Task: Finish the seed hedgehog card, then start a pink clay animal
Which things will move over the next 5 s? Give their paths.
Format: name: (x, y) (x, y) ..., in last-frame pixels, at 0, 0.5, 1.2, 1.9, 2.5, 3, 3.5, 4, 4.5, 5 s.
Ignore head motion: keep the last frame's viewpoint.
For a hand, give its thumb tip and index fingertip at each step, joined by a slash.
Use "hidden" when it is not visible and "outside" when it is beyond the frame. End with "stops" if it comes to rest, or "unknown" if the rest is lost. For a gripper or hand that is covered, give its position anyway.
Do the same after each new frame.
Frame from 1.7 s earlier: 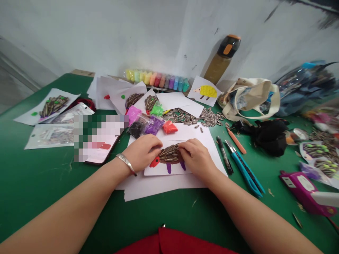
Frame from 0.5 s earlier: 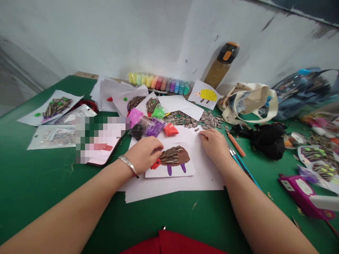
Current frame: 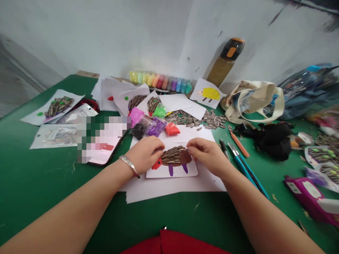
striped sunflower seed: (199, 128) (199, 128) (199, 128) (199, 128) (199, 128) (198, 129) (193, 150) (184, 153) (183, 154) (182, 154)
right hand: (190, 149)/(187, 150) (187, 153)/(183, 153) (186, 152)/(181, 155) (184, 153)/(180, 156) (202, 138)/(196, 138) (200, 132)/(195, 132) (197, 147)/(190, 145) (189, 155)/(183, 155) (189, 157)/(183, 161) (188, 158)/(181, 162)

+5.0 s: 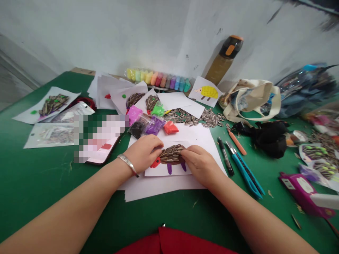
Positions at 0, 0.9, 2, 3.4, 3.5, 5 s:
striped sunflower seed: hidden hidden hidden (195, 128) (189, 134) (180, 156)
right hand: (186, 156)/(180, 160) (185, 156)/(181, 153) (186, 155)/(182, 159) (198, 128)/(192, 125) (194, 131)/(186, 129) (185, 157)/(182, 161)

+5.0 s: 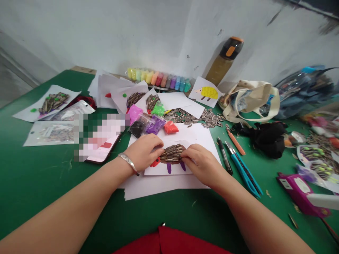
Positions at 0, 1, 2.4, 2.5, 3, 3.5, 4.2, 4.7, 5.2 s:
striped sunflower seed: hidden hidden hidden hidden (193, 126) (188, 132) (186, 143) (183, 144) (181, 145)
right hand: (184, 157)/(181, 161) (187, 158)/(186, 164) (194, 130)/(188, 129) (194, 130)/(188, 129) (196, 129)/(191, 131) (191, 133)/(187, 134) (189, 144)/(183, 144) (188, 144)/(182, 146) (185, 146)/(180, 148)

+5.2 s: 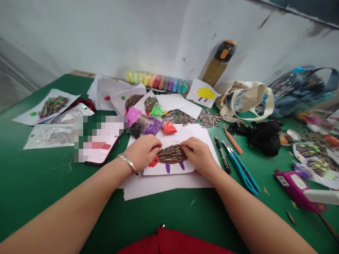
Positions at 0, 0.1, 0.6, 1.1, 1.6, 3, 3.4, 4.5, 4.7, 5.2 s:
right hand: (183, 146)/(179, 148) (184, 145)/(179, 147) (186, 146)/(183, 149) (185, 146)/(182, 149) (192, 140)/(187, 139) (189, 148)/(185, 147) (188, 148)/(183, 148) (187, 151)/(183, 148) (189, 150)/(186, 152) (187, 149)/(183, 152)

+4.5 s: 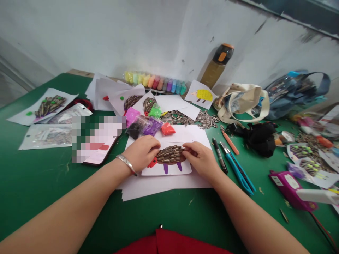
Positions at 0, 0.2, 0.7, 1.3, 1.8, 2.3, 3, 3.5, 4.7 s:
striped sunflower seed: hidden hidden hidden hidden (189, 126) (185, 151) (183, 152) (182, 151) hidden
right hand: (185, 151)/(181, 148) (188, 150)/(184, 152) (186, 150)/(181, 153) (192, 129)/(184, 127) (191, 127)/(188, 128) (188, 153)/(185, 152) (186, 152)/(185, 155) (185, 152)/(183, 152) (197, 133)/(191, 134)

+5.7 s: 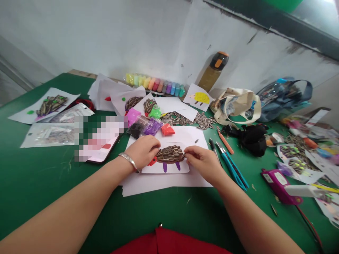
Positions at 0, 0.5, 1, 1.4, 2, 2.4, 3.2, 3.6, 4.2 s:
striped sunflower seed: (197, 141) (197, 141) (197, 141) (197, 141) (196, 142) (193, 151) (185, 156) (183, 157) (181, 157)
right hand: (187, 156)/(183, 155) (187, 155)/(183, 156) (186, 157)/(183, 159) (185, 156)/(180, 157) (199, 145)/(193, 145) (195, 148)/(191, 149) (189, 158)/(184, 158) (187, 158)/(184, 160) (184, 159)/(182, 163)

